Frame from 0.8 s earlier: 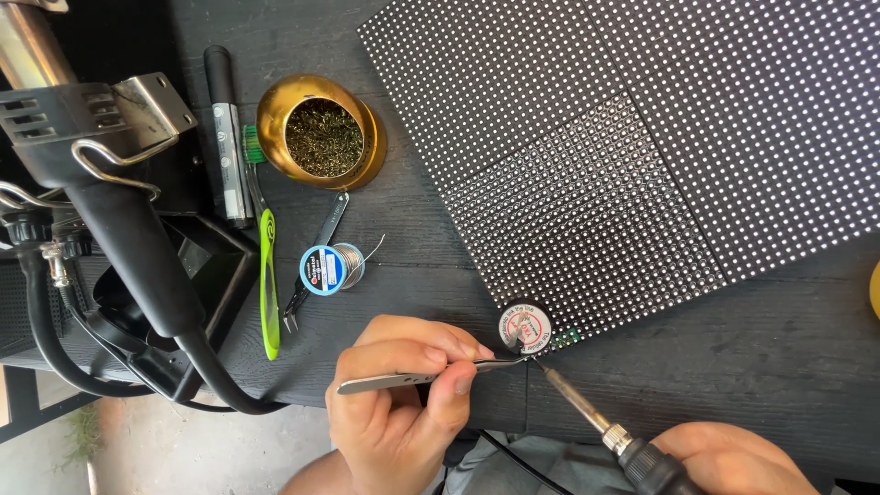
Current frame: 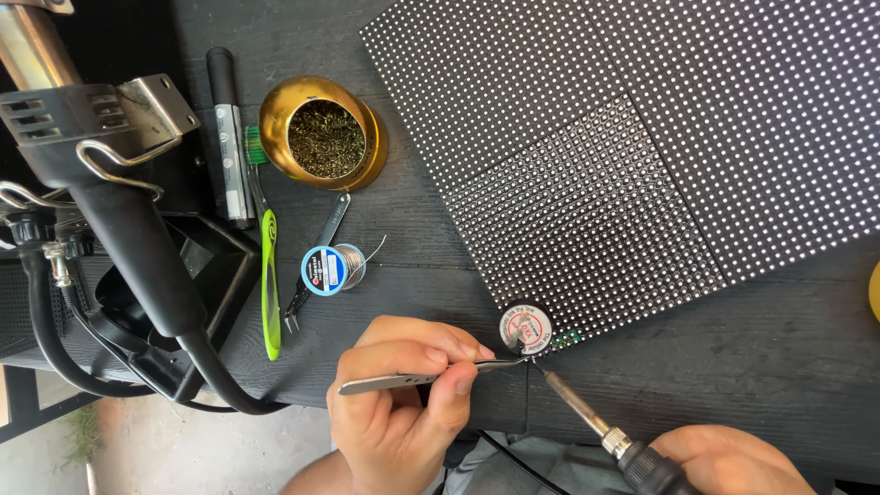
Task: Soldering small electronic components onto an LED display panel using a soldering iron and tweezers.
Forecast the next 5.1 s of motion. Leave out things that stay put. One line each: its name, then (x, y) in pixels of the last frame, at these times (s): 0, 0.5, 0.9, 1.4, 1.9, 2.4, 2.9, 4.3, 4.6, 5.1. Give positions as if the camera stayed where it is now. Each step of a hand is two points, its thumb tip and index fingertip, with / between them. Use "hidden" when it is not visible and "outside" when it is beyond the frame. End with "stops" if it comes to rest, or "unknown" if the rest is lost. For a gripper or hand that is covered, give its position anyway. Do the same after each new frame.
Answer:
silver curved tweezers: (429, 375) (432, 379) (404, 418) outside (13, 291) (24, 275) (33, 288) (391, 464) (378, 427) (406, 389)
black-handled soldering iron: (641, 463) (645, 469) (666, 483) outside hidden (139, 443) (197, 422) (800, 486) (770, 470) (746, 464)
left hand: (462, 367)/(434, 366) (466, 372)/(439, 369) (416, 414)/(389, 404) outside (157, 366)/(138, 357) (180, 350)/(139, 347) (189, 359)/(148, 356) (428, 474)/(429, 448) (415, 435)/(411, 413) (451, 384)/(444, 372)
right hand: (677, 494)/outside (688, 471)/(650, 465) outside outside unknown

